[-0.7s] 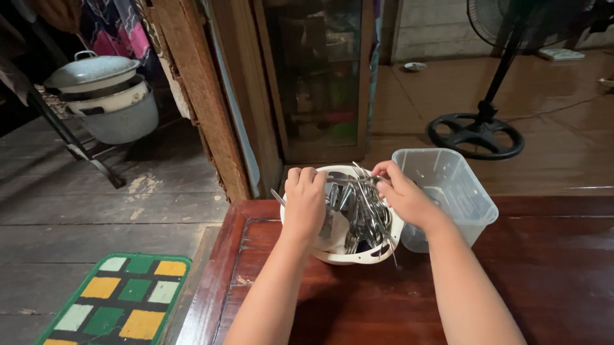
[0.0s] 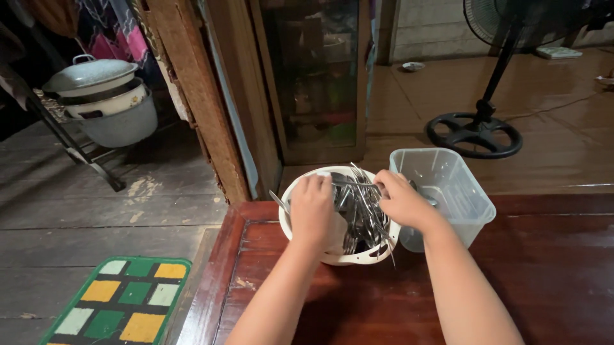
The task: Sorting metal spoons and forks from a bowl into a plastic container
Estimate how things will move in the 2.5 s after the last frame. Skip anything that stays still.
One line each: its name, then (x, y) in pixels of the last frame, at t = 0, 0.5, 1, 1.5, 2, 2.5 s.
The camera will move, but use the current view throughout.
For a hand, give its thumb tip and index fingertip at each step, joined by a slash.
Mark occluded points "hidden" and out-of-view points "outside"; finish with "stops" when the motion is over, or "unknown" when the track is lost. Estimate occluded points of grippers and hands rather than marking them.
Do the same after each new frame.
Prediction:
metal spoon: (353, 184) (349, 182) (348, 182) (350, 184) (328, 181) (349, 186)
left hand: (326, 207)/(328, 176) (317, 195)/(324, 176) (316, 198)/(321, 165) (322, 197)/(329, 176) (346, 203)/(355, 181) (319, 191)/(324, 183)
right hand: (385, 201)/(377, 186) (384, 200)/(377, 186) (383, 200)/(375, 186) (384, 195)/(377, 185) (369, 200)/(364, 189) (380, 198)/(375, 189)

